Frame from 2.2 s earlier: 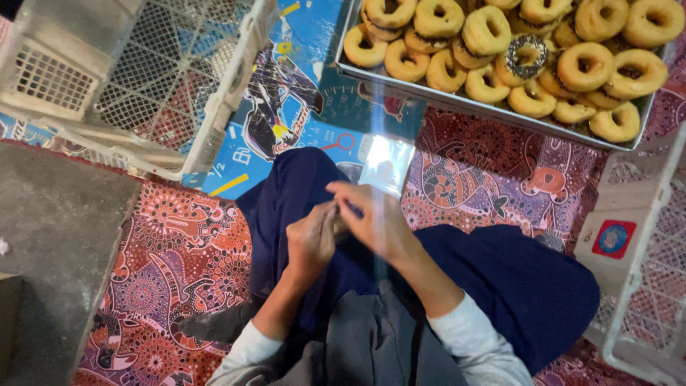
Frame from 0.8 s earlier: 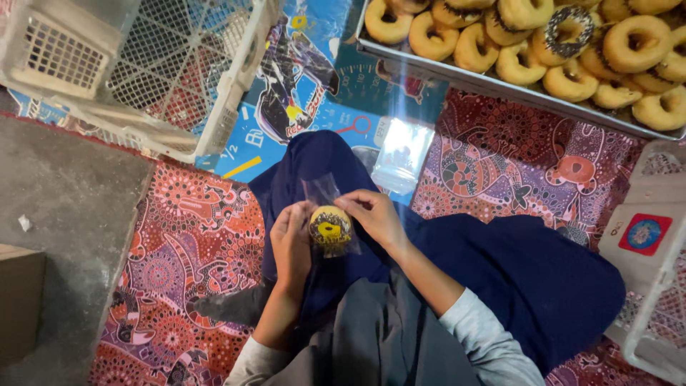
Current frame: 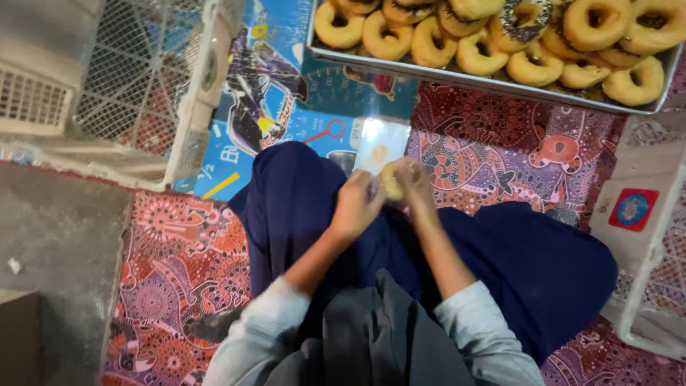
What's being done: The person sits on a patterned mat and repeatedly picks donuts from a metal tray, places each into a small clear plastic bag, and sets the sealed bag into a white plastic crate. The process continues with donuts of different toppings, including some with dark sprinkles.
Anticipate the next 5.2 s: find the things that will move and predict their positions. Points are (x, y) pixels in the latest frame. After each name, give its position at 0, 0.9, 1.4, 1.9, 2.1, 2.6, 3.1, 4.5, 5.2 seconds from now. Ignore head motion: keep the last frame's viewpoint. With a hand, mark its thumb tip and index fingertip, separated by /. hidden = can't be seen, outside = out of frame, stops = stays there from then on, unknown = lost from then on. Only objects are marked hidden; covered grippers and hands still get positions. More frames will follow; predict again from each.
donut with dark sprinkles: (392, 180) (445, 171) stops
donut with dark sprinkles: (523, 18) (523, 18) (523, 18) (523, 18) (523, 18) (512, 53) (429, 96) (294, 234) (314, 215)
clear plastic bag with yellow logo: (390, 180) (445, 171) stops
clear plastic bag with yellow logo: hidden (387, 135) (390, 139) (450, 92) (433, 88) (398, 54) (431, 68) (290, 223) (311, 212)
left hand: (381, 187)/(372, 186) (375, 127)/(376, 105) (375, 125)/(373, 118) (431, 133)/(394, 82) (416, 63)/(400, 60) (348, 34)/(373, 33) (386, 54)/(421, 29) (288, 207)/(292, 198) (277, 213)/(256, 199)
right hand: (403, 167)/(402, 167) (399, 140)/(399, 137) (392, 141)/(394, 130) (432, 137)/(444, 99) (465, 84)/(465, 75) (485, 89)/(541, 36) (419, 135)/(455, 91) (295, 226)/(291, 215) (325, 221)/(321, 198)

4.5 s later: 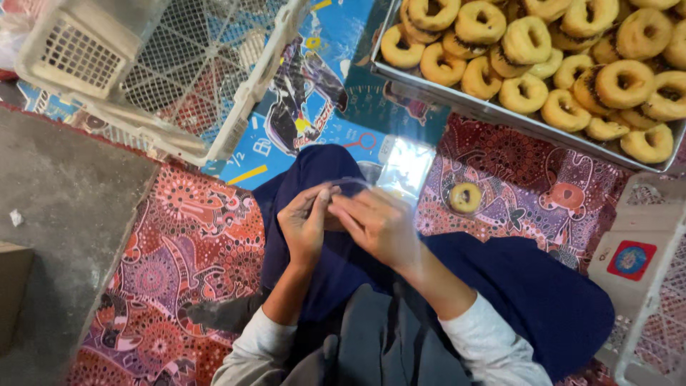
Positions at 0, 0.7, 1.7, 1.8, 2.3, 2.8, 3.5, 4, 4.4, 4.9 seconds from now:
donut with dark sprinkles: (334, 212) (343, 205) (379, 191) (403, 189) (466, 178) (465, 193) stops
donut with dark sprinkles: (625, 84) (625, 84) (625, 84) (625, 84) (625, 84) (625, 84) (625, 84) (609, 69) (547, 141) (468, 124)
clear plastic bag with yellow logo: (336, 199) (342, 203) (377, 192) (399, 190) (464, 179) (464, 193) stops
clear plastic bag with yellow logo: hidden hidden hidden hidden (395, 172) (421, 154) (517, 137) (463, 107) (441, 92) (455, 113)
left hand: (324, 191)/(329, 184) (317, 193)/(297, 178) (368, 202)/(365, 203) (392, 198)/(391, 197) (386, 171)/(388, 168) (420, 127)/(414, 99) (508, 170)/(519, 160) (428, 70)/(438, 77) (406, 71)/(435, 68) (437, 107)/(471, 91)
right hand: (337, 205)/(335, 194) (352, 213)/(349, 193) (382, 198)/(389, 182) (417, 185)/(412, 182) (457, 169)/(481, 157) (455, 154)/(470, 131) (497, 160)/(510, 131) (579, 72)/(653, 45) (545, 170)/(572, 125) (457, 141)/(490, 116)

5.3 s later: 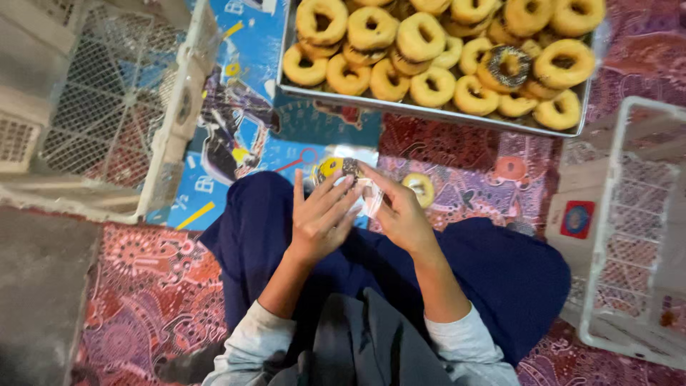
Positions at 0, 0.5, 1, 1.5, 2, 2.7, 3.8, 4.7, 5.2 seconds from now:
donut with dark sprinkles: (339, 177) (281, 251) (283, 250) (287, 244) (291, 231) (419, 190) hidden hidden hidden
clear plastic bag with yellow logo: (343, 179) (291, 238) (296, 238) (291, 235) (292, 232) (416, 192) hidden hidden hidden
clear plastic bag with yellow logo: hidden hidden hidden hidden hidden hidden (350, 185) (374, 171) (422, 188)
left hand: (355, 205)/(358, 187) (274, 233)/(284, 228) (278, 237)/(280, 225) (252, 227)/(277, 221) (273, 240)/(274, 253) (412, 190)/(401, 190) (343, 169)/(348, 164) (382, 165)/(384, 157) (412, 167)/(413, 161)
right hand: (363, 196)/(357, 164) (286, 248)/(290, 246) (334, 194)/(325, 177) (307, 229)/(298, 217) (314, 231)/(319, 238) (426, 194)/(440, 186) (586, 291)/(591, 292) (401, 184)/(432, 149) (423, 193)/(424, 174)

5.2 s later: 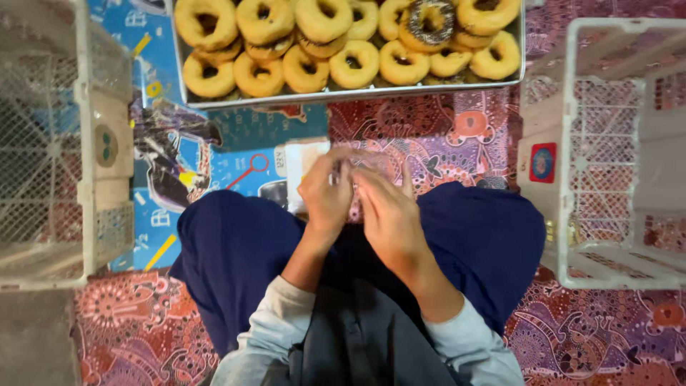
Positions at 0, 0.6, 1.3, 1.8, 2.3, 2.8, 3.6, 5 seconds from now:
donut with dark sprinkles: (488, 9) (488, 9) outside (341, 159) (279, 187) (230, 301) (235, 287) hidden
clear plastic bag with yellow logo: (359, 177) (367, 126) (318, 100) (310, 123) (284, 175) (241, 279) (244, 278) hidden
left hand: (346, 156)/(345, 149) (375, 164)/(361, 112) (267, 81)/(306, 73) (251, 121)/(283, 71) (335, 234)/(312, 202) (219, 273)/(224, 262) (228, 290)/(213, 278) (313, 175)/(315, 167)
right hand: (358, 184)/(353, 164) (366, 156)/(366, 122) (456, 31)/outside (337, 184)/(365, 128) (314, 207)/(308, 166) (230, 299)/(232, 294) (255, 282)/(247, 255) (338, 153)/(348, 137)

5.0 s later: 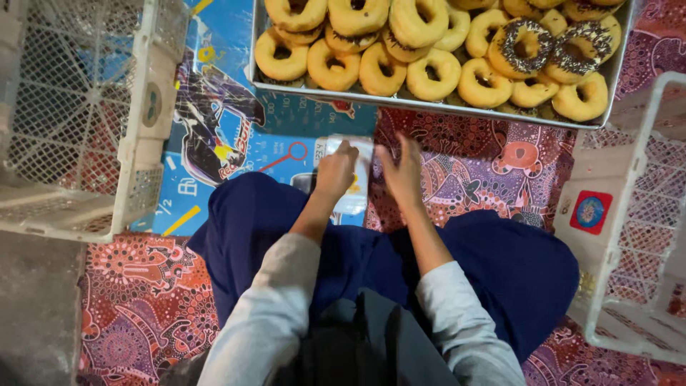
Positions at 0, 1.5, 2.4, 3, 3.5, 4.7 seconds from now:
donut with dark sprinkles: (521, 47) (458, 129) (302, 226) (269, 288) (265, 281) (246, 244)
clear plastic bag with yellow logo: (349, 174) (358, 114) (293, 232) (266, 282) (257, 280) (245, 247)
left hand: (349, 167)/(353, 158) (315, 98)/(343, 94) (316, 239)/(320, 237) (263, 252)/(267, 241) (256, 244)/(263, 237) (233, 261)/(241, 264)
right hand: (384, 150)/(397, 136) (435, 169)/(476, 100) (335, 233)/(320, 204) (270, 276)/(273, 269) (273, 266)/(253, 255) (284, 219)/(278, 214)

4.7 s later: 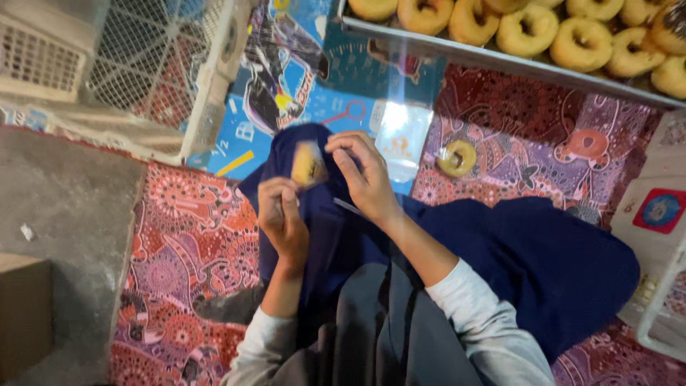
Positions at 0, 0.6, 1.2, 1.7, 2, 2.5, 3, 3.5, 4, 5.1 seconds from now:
donut with dark sprinkles: (307, 165) (311, 183) (372, 164) (456, 140) (466, 154) stops
donut with dark sprinkles: (673, 24) (673, 24) (673, 24) (673, 24) (673, 24) (673, 24) outside (469, 131) (423, 98) hidden
clear plastic bag with yellow logo: (308, 165) (311, 183) (371, 164) (453, 141) (464, 154) stops
clear plastic bag with yellow logo: hidden hidden hidden (392, 129) (409, 123) (490, 119) (445, 93) (431, 89) (414, 91) (342, 194)
left hand: (285, 187)/(292, 192) (279, 179)/(286, 183) (357, 178)/(352, 179) (386, 122)/(393, 111) (413, 115)/(405, 84) (474, 142)/(478, 126) (405, 61)/(422, 64) (380, 55)/(407, 40) (409, 136)/(371, 89) (333, 195)/(336, 183)
right hand: (341, 152)/(335, 147) (326, 181)/(327, 175) (381, 169)/(401, 142) (463, 125)/(476, 110) (417, 118)/(417, 110) (470, 132)/(489, 101) (624, 24)/outside (462, 161)/(487, 115) (416, 128)/(447, 78) (352, 161)/(346, 143)

